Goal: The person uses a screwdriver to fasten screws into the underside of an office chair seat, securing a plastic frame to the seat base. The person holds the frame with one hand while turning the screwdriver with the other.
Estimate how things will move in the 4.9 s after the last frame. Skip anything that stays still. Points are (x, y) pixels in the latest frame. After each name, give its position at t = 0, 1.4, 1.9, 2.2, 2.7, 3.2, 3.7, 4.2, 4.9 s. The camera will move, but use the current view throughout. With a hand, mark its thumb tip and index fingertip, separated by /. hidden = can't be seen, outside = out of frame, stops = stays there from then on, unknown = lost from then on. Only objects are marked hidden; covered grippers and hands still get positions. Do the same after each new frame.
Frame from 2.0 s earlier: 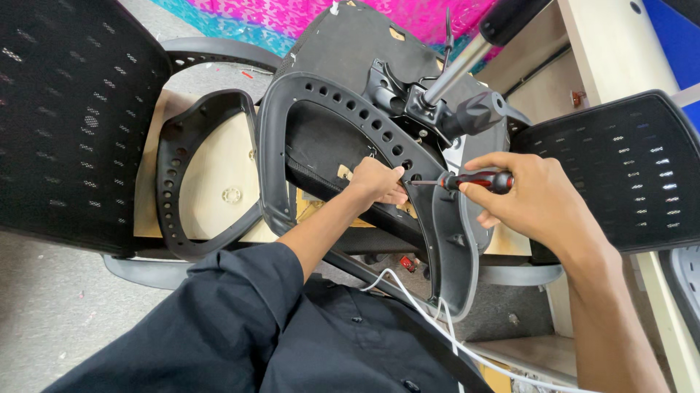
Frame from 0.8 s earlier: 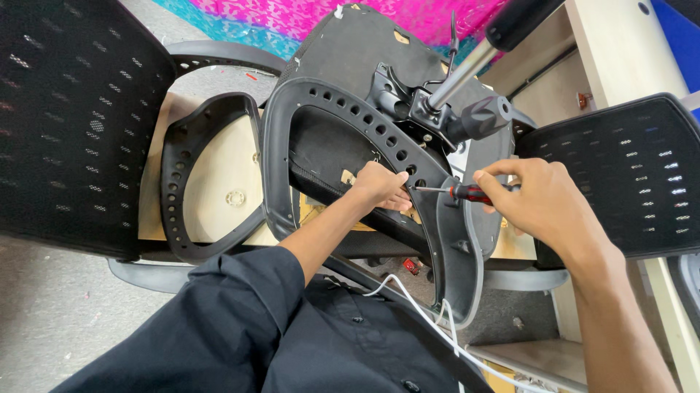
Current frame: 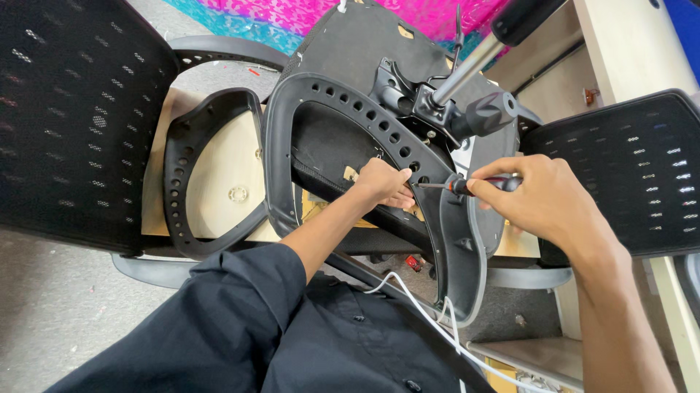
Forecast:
red and black screwdriver: (472, 187) (483, 188) (466, 194) (464, 191) (477, 191) (468, 195) (479, 193) (462, 199) (466, 189)
right hand: (471, 184)/(478, 184) (488, 212)/(492, 188) (466, 199)/(472, 194) (471, 180)/(472, 187) (477, 207)/(472, 186) (474, 183)/(480, 192) (484, 212)/(474, 186) (469, 189)/(474, 196) (463, 188)/(461, 188)

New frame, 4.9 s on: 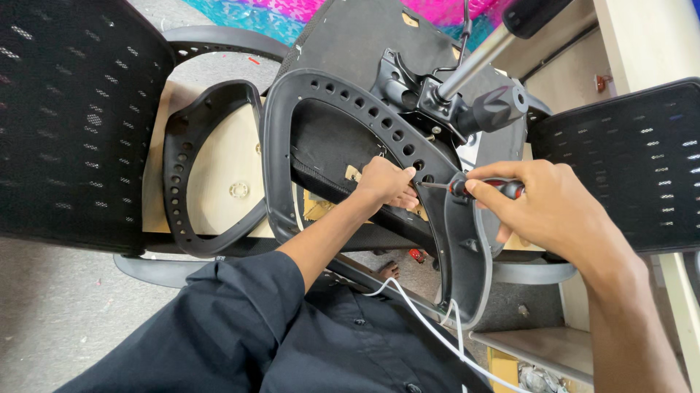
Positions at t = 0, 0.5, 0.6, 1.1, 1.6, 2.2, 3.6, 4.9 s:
red and black screwdriver: (475, 188) (485, 188) (492, 187) (474, 192) (492, 189) (479, 185) (485, 181) (480, 183)
right hand: (471, 188)/(470, 187) (475, 195)/(486, 167) (492, 209)/(493, 175) (483, 187)/(487, 195) (492, 206)/(490, 176) (501, 168)/(481, 179) (474, 186)/(488, 171) (479, 198)/(479, 172)

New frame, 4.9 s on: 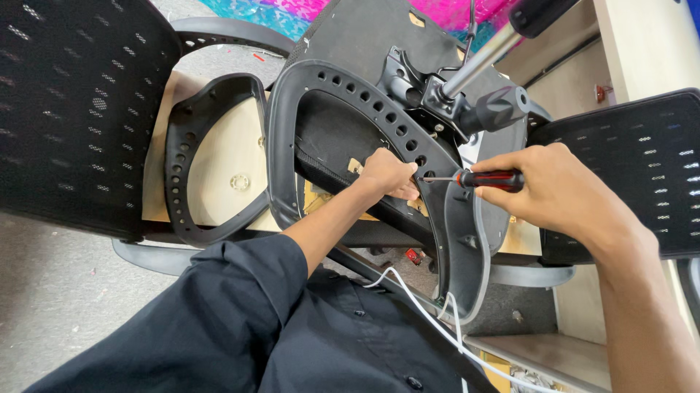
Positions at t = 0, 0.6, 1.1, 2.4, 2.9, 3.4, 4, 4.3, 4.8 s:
right hand: (480, 194)/(481, 169) (474, 189)/(486, 168) (477, 194)/(475, 174) (477, 174)/(486, 166) (467, 180)/(470, 167) (481, 166)/(487, 159) (477, 167)/(483, 171) (477, 179)/(483, 149) (474, 182)/(474, 176)

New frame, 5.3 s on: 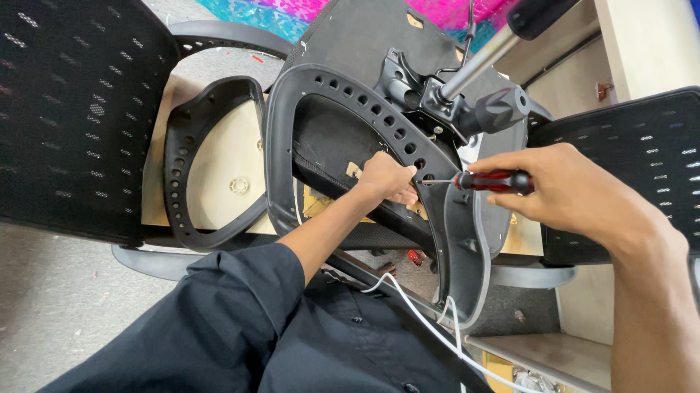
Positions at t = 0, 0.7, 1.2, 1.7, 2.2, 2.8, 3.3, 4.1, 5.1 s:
red and black screwdriver: (486, 181) (477, 180) (484, 181) (476, 179) (476, 181) (471, 178) (473, 181) (485, 175) (481, 168)
right hand: (480, 199)/(473, 162) (475, 167)/(488, 176) (477, 191)/(478, 178) (477, 182)/(487, 169) (468, 198)/(461, 168) (463, 177)/(477, 158) (471, 196)/(469, 178) (488, 198)/(480, 161) (472, 174)/(478, 152)

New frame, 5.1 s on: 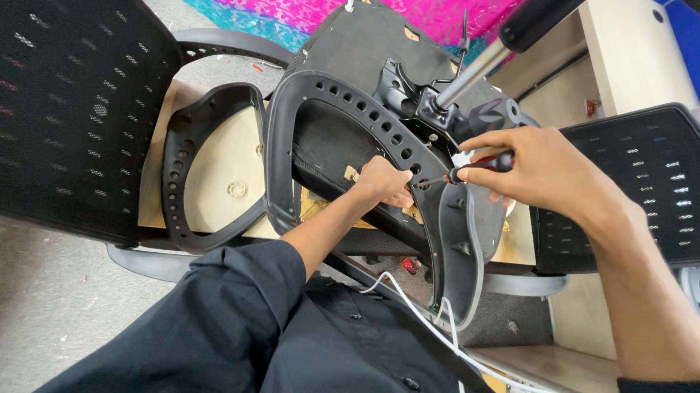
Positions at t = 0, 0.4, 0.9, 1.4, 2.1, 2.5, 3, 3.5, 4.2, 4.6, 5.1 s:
right hand: (464, 176)/(470, 155) (460, 178)/(469, 170) (465, 165)/(478, 166) (463, 192)/(464, 173) (469, 192)/(472, 153) (464, 186)/(464, 167) (459, 170)/(465, 164) (461, 189)/(454, 168) (473, 190)/(458, 161) (464, 164)/(472, 166) (474, 187)/(475, 140)

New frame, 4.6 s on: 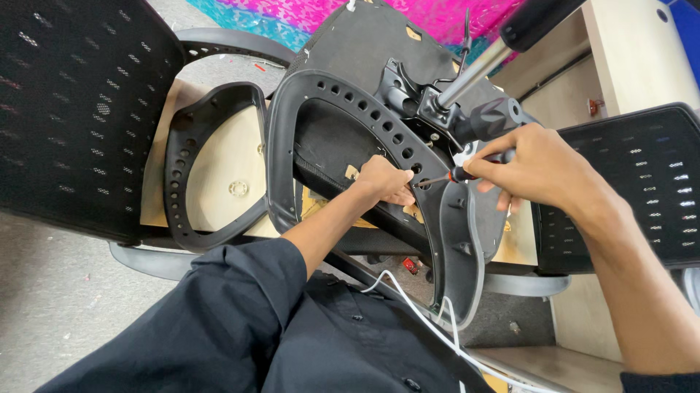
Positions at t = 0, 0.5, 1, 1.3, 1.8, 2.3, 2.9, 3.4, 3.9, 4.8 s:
red and black screwdriver: (466, 172) (481, 171) (474, 168) (478, 166) (476, 168) (471, 167) (470, 170) (471, 164) (471, 166) (445, 180)
right hand: (465, 165)/(473, 167) (475, 187)/(475, 140) (467, 171)/(475, 167) (469, 172)/(478, 161) (469, 184)/(464, 159) (464, 171)/(473, 164) (459, 185)/(460, 165) (458, 175)/(462, 156) (461, 184)/(463, 166) (446, 184)/(445, 173)

